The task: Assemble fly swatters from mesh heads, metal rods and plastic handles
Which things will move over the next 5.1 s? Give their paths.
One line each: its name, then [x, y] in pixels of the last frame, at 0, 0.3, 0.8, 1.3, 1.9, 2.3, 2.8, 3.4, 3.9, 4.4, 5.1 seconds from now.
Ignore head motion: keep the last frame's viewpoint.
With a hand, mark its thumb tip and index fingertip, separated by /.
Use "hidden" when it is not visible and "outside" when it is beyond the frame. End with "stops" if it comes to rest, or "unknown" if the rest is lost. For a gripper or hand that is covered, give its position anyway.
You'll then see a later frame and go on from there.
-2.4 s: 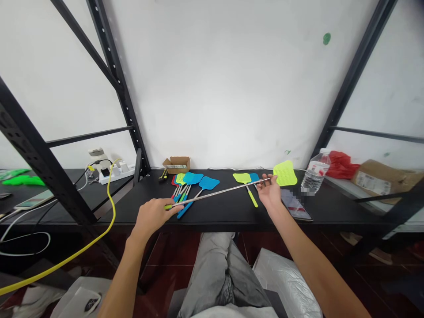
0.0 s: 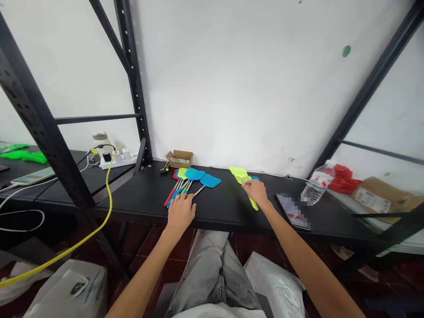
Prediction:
lime green telescopic fly swatter: [242, 181] [237, 183] [234, 188] stops
blue telescopic fly swatter: [201, 188] [197, 190] [208, 189] [226, 194] [225, 200] [235, 196] [235, 194] [231, 199] [234, 195] [235, 193] [256, 195]
left hand: [194, 204]/[194, 197] [194, 205]/[196, 200] [202, 206]/[208, 198] [217, 213]/[221, 201] [224, 207]/[226, 217] [226, 211]/[224, 221] [219, 211]/[219, 211] [225, 210]/[222, 217] [217, 209]/[212, 213] [212, 205]/[206, 207] [226, 207]/[224, 207]
right hand: [243, 185]/[244, 188] [239, 190]/[242, 192] [235, 187]/[236, 190] [227, 185]/[224, 186] [229, 189]/[227, 192] [247, 177]/[245, 179] [246, 182]/[241, 183] [233, 193]/[229, 198] [248, 182]/[246, 187] [255, 178]/[252, 183] [231, 200]/[227, 203]

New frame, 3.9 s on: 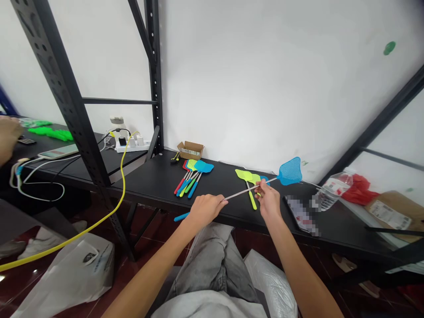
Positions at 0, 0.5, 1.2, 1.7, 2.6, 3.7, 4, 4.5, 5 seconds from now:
blue telescopic fly swatter: [245, 191] [246, 189] [269, 193] [275, 190] [279, 187] [278, 191] [288, 195] [290, 198] [286, 199]
left hand: [227, 202]/[220, 205] [221, 198]/[215, 199] [235, 202]/[232, 202] [231, 198]/[231, 198] [218, 194]/[218, 191] [213, 193]/[212, 193] [207, 192]/[206, 189] [199, 191]/[195, 192] [201, 192]/[198, 191]
right hand: [261, 180]/[256, 184] [267, 177]/[263, 181] [241, 195]/[236, 198] [249, 191]/[245, 193] [267, 185]/[261, 187] [279, 187]/[273, 190] [303, 190]/[295, 191] [311, 194]/[303, 197] [296, 194]/[289, 198]

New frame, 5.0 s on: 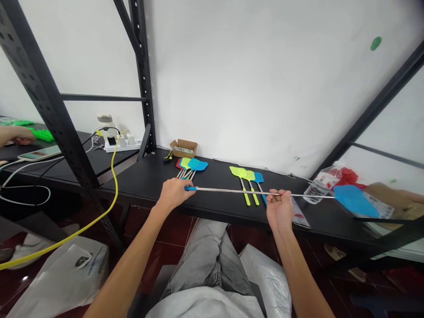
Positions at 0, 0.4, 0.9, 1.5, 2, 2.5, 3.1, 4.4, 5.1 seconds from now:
blue telescopic fly swatter: [278, 194] [275, 194] [272, 197] [266, 194] [254, 188] [248, 189] [249, 191] [238, 181] [239, 181]
left hand: [194, 190]/[191, 190] [207, 193]/[200, 194] [222, 199]/[214, 199] [221, 197]/[213, 198] [210, 191]/[203, 192] [220, 193]/[213, 195] [226, 197]/[226, 194] [240, 193]/[239, 190] [208, 179]/[204, 174]
right hand: [288, 189]/[281, 194] [274, 190]/[267, 194] [263, 193]/[256, 197] [259, 192]/[250, 188] [307, 189]/[303, 187] [278, 189]/[274, 187] [271, 190]/[266, 189] [278, 191]/[272, 186] [278, 191]/[272, 187]

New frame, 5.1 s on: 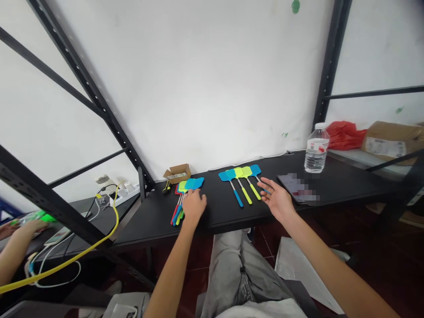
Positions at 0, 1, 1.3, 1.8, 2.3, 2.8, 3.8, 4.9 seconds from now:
blue telescopic fly swatter: [192, 191] [217, 193] [235, 200] [236, 206] [237, 206] [246, 194] [247, 196] [264, 193]
left hand: [204, 196]/[200, 192] [211, 206]/[211, 204] [223, 218]/[228, 213] [228, 215]/[229, 218] [228, 215]/[227, 220] [219, 214]/[218, 215] [224, 214]/[224, 214] [225, 214]/[228, 212]
right hand: [269, 181]/[262, 179] [243, 194]/[238, 192] [237, 200]/[232, 200] [232, 206]/[231, 207] [234, 203]/[235, 204] [258, 184]/[259, 186] [240, 197]/[237, 202] [233, 205]/[228, 207]

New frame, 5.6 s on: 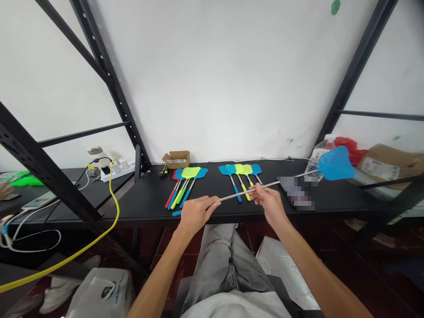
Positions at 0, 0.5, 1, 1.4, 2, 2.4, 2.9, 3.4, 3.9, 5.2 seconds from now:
blue telescopic fly swatter: [268, 185] [270, 184] [281, 186] [281, 182] [277, 183] [280, 184] [285, 184] [286, 180] [289, 179] [282, 183]
left hand: [220, 204]/[220, 202] [218, 203]/[218, 200] [221, 205]/[221, 201] [210, 202]/[210, 199] [203, 198]/[205, 192] [209, 200]/[209, 197] [205, 198]/[206, 200] [189, 196]/[188, 194] [191, 197]/[191, 194] [209, 200]/[208, 196]
right hand: [254, 185]/[248, 191] [256, 185]/[249, 190] [244, 192]/[238, 196] [260, 183]/[255, 187] [268, 180]/[263, 183] [255, 186]/[251, 188] [257, 187]/[252, 188] [290, 172]/[284, 174] [277, 179]/[276, 179] [258, 185]/[259, 186]

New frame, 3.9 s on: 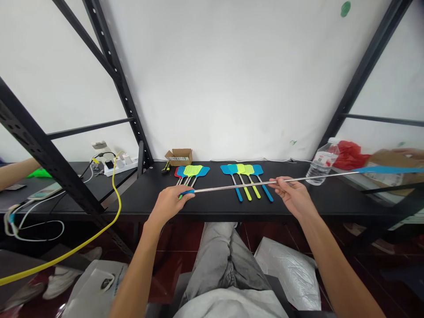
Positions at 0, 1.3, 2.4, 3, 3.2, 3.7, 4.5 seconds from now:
blue telescopic fly swatter: [291, 180] [284, 183] [274, 182] [266, 181] [263, 181] [255, 185] [246, 185]
left hand: [193, 194]/[193, 191] [210, 197]/[210, 194] [207, 196]/[208, 194] [201, 195]/[201, 194] [201, 195]/[201, 193] [208, 196]/[208, 195] [216, 196]/[217, 199]
right hand: [279, 179]/[278, 180] [260, 185]/[261, 186] [283, 175]/[274, 174] [295, 172]/[290, 173] [290, 173]/[286, 175] [269, 179]/[265, 181] [281, 178]/[268, 174]

